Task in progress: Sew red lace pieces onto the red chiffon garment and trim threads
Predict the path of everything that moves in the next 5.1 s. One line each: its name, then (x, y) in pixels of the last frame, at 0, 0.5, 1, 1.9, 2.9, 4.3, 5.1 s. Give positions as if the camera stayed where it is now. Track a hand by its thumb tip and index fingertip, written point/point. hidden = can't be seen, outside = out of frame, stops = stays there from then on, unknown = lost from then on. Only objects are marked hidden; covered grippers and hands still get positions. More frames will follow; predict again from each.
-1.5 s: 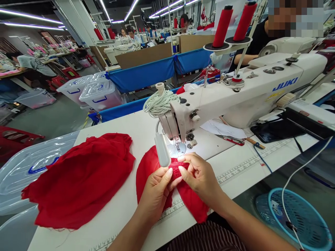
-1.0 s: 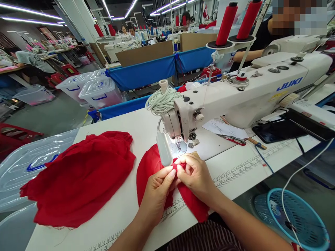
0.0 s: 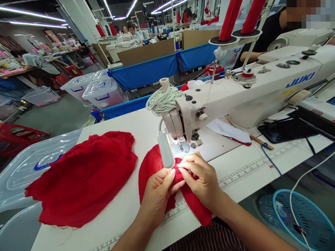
red chiffon piece with lace: (191, 194) (191, 195) (192, 195) (193, 196) (193, 197) (186, 219) (203, 207)
left hand: (177, 170)/(181, 177) (181, 172)/(186, 175) (178, 172)/(181, 180) (180, 173)/(184, 176) (181, 172)/(183, 169) (180, 237)/(173, 225) (193, 186)/(187, 167)
right hand: (184, 168)/(178, 170) (184, 167)/(184, 176) (184, 168)/(180, 172) (181, 170)/(181, 176) (181, 172)/(179, 171) (218, 209)/(214, 222) (197, 180)/(197, 184)

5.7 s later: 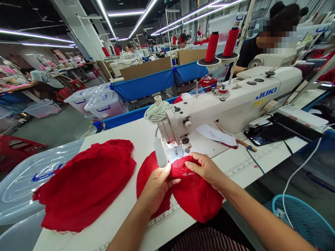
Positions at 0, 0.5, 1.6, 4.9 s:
red chiffon piece with lace: (194, 191) (193, 195) (196, 198) (91, 177)
left hand: (175, 164)/(182, 166) (173, 165)/(178, 170) (180, 170)/(185, 170) outside/(148, 250)
right hand: (184, 163)/(184, 166) (176, 175)/(182, 181) (181, 170)/(181, 170) outside/(126, 250)

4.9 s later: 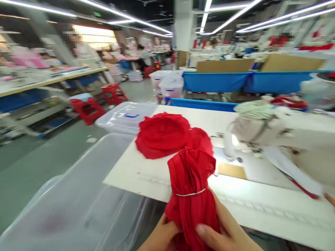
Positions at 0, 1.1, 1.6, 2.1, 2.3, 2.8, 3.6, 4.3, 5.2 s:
tied bundle of red fabric: (192, 195) (249, 182) (254, 183) (252, 180) (250, 181) (248, 178) (252, 180) (251, 180) (251, 195)
right hand: (198, 225)/(190, 184) (272, 192)/(256, 167) (251, 158)/(260, 170) (247, 155)/(258, 168) (243, 157)/(245, 165) (236, 164)/(241, 162) (244, 159)/(238, 162) (241, 165)/(237, 163) (284, 190)/(283, 174)

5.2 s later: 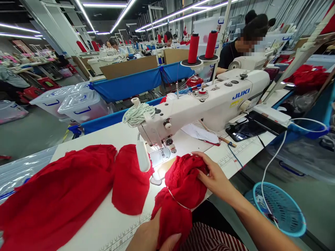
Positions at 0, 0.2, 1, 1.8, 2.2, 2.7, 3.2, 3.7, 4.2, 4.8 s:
tied bundle of red fabric: (179, 195) (174, 198) (164, 208) (165, 205) (162, 205) (163, 203) (165, 202) (173, 198) outside hidden
right hand: (196, 168)/(191, 154) (187, 169)/(184, 160) (168, 186)/(165, 188) (155, 176)/(155, 176) (154, 171)/(155, 177) (157, 174)/(162, 178) (160, 174)/(163, 178) (180, 171)/(181, 168) unknown

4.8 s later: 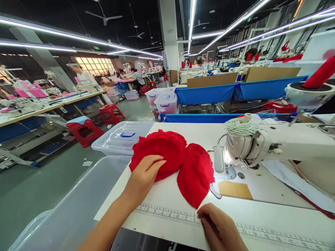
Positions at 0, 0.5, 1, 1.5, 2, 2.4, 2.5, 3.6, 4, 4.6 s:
red chiffon piece with lace: (160, 151) (152, 147) (177, 175) (215, 217) (213, 213) (213, 214) (212, 214) (211, 216) (212, 215) (213, 220)
left hand: (156, 167)/(164, 165) (156, 127)/(156, 126) unknown
right hand: (205, 216)/(200, 220) (209, 220)/(202, 221) outside/(222, 199) (242, 185)/(239, 188) (235, 180)/(239, 191) (235, 177)/(236, 188) (235, 177)/(234, 189) (232, 182)/(230, 189) unknown

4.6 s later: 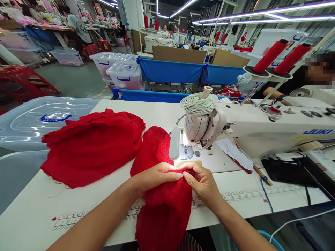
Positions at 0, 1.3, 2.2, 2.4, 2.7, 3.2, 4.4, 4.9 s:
red chiffon piece with lace: (165, 209) (189, 200) (191, 200) (183, 224) (168, 226) (201, 201) (194, 192) (195, 191)
left hand: (185, 175)/(182, 183) (190, 172)/(194, 175) (167, 207)/(167, 208) (149, 214)/(138, 216) (182, 190)/(172, 191) (191, 182)/(189, 178) (184, 171)/(185, 180) (182, 169)/(185, 177)
right hand: (184, 172)/(179, 171) (191, 177)/(188, 171) (217, 181)/(215, 181) (187, 196)/(186, 185) (179, 204)/(178, 189) (200, 179)/(196, 176) (188, 172)/(189, 180) (192, 173)/(195, 186)

